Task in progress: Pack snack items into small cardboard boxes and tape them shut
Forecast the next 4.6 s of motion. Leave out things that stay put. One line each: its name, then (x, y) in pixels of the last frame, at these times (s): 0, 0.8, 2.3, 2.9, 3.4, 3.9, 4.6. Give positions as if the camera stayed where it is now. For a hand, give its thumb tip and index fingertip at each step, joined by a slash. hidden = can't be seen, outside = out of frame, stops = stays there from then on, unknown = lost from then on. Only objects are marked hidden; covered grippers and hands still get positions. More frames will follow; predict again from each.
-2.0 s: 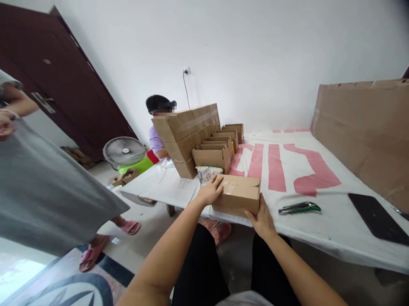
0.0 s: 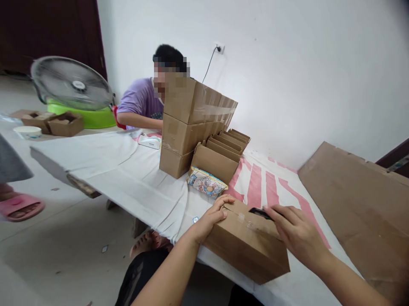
green utility knife: (268, 215) (264, 215) (267, 220) (301, 242) (308, 279) stops
right hand: (279, 220)/(266, 208) (263, 220)/(247, 211) (274, 226)/(257, 218) (311, 248)/(295, 232) (294, 251)/(286, 243) (243, 219)/(234, 218) (317, 284)/(313, 282)

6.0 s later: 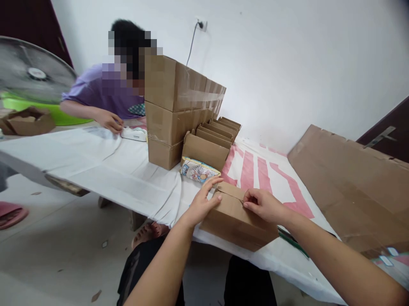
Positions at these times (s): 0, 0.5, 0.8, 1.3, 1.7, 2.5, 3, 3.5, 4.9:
small cardboard box: (238, 218) (246, 220) (249, 220) (248, 219) (248, 219) (251, 216) (252, 218) (250, 215) (247, 218)
strip of clear tape: (242, 204) (244, 204) (246, 208) (249, 215) (250, 221) (238, 248) (242, 258) (293, 276) (311, 280)
left hand: (221, 195)/(224, 181) (243, 208)/(245, 200) (242, 208)/(244, 201) (240, 208)/(244, 200) (240, 208)/(245, 201) (241, 208)/(244, 201) (241, 209)/(246, 201) (242, 209)/(247, 201) (221, 205)/(222, 203)
right hand: (245, 203)/(246, 205) (247, 201)/(247, 203) (249, 206)/(249, 209) (256, 214)/(257, 219) (261, 225)/(259, 230) (248, 272)/(237, 277) (253, 281)/(242, 284) (298, 273)/(297, 275) (314, 282)/(309, 274)

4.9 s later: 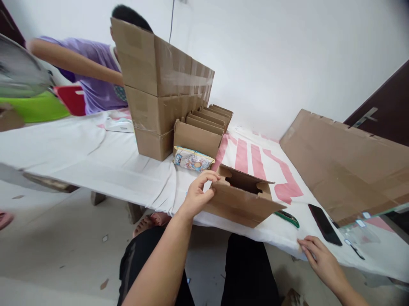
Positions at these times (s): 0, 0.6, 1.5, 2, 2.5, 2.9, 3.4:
small cardboard box: (242, 197) (241, 202) (246, 203) (246, 204) (247, 201) (249, 201) (233, 190)
red snack packet: hidden (242, 198) (242, 198) (242, 198) (237, 196) (240, 195) (279, 154)
left hand: (216, 188)/(217, 186) (221, 193)/(216, 198) (220, 185)/(220, 199) (228, 207)/(223, 167) (226, 192)/(214, 164) (228, 194)/(217, 169) (205, 178)/(183, 161)
right hand: (302, 246)/(298, 241) (272, 191)/(260, 194) (251, 202)/(242, 202) (230, 182)/(221, 168) (249, 207)/(248, 203) (252, 207)/(250, 205) (286, 163)/(277, 161)

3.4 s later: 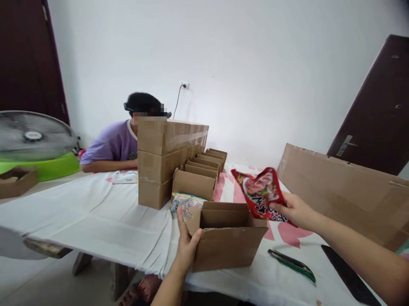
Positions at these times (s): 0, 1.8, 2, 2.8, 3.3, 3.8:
small cardboard box: (227, 237) (233, 236) (233, 236) (181, 209) (177, 210) (177, 210)
red snack packet: (261, 195) (292, 200) (298, 238) (189, 246) (182, 248) (168, 241)
left hand: (199, 226)/(179, 209) (192, 185)/(194, 179) (188, 225)/(191, 202) (163, 223)/(157, 207) (170, 260)/(153, 238) (159, 244)/(146, 229)
right hand: (268, 203)/(263, 201) (301, 199)/(291, 202) (308, 230)/(293, 233) (201, 243)/(202, 233) (191, 256)/(196, 241) (191, 257)/(195, 243)

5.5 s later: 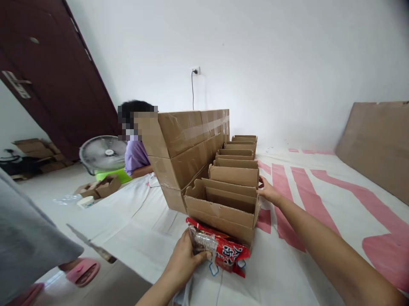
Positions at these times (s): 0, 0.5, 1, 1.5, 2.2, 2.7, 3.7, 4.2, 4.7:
small cardboard box: (221, 211) (228, 198) (229, 192) (229, 187) stops
red snack packet: (219, 248) (222, 232) (224, 219) (226, 220) (221, 214) (223, 207) (225, 206) (224, 205) hidden
small cardboard box: hidden hidden hidden hidden hidden (129, 214) (158, 218) (188, 242) (231, 258)
open small cardboard box: (234, 174) (238, 167) (237, 161) stops
right hand: (251, 191)/(254, 174) (252, 181)/(258, 172) (259, 194)/(256, 195) (252, 216)/(254, 211) (238, 220)/(248, 214) (233, 223)/(249, 205) (239, 217)/(241, 213) (240, 215)/(241, 214) unknown

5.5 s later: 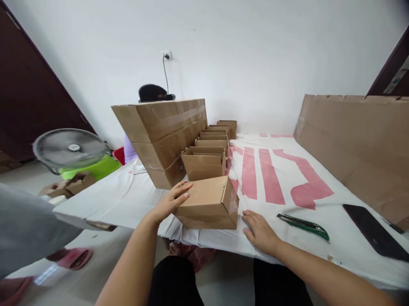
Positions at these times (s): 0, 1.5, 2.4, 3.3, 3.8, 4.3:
green utility knife: (304, 225) (283, 215) (203, 185) (249, 198) (262, 227) (262, 227)
small cardboard box: (207, 203) (218, 211) (213, 217) stops
left hand: (189, 193)/(192, 186) (191, 203)/(197, 190) stops
right hand: (246, 230)/(241, 220) (288, 216)/(282, 209) (212, 192)/(201, 192) (263, 198)/(252, 195) (265, 202)/(260, 201) (206, 198)/(205, 204)

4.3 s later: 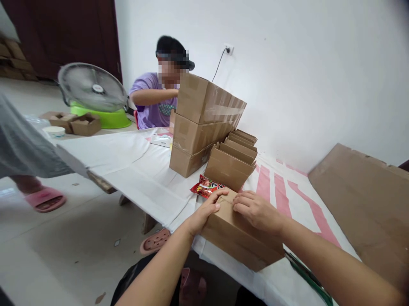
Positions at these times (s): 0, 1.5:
right hand: (238, 209)/(233, 214) (255, 213)/(244, 209)

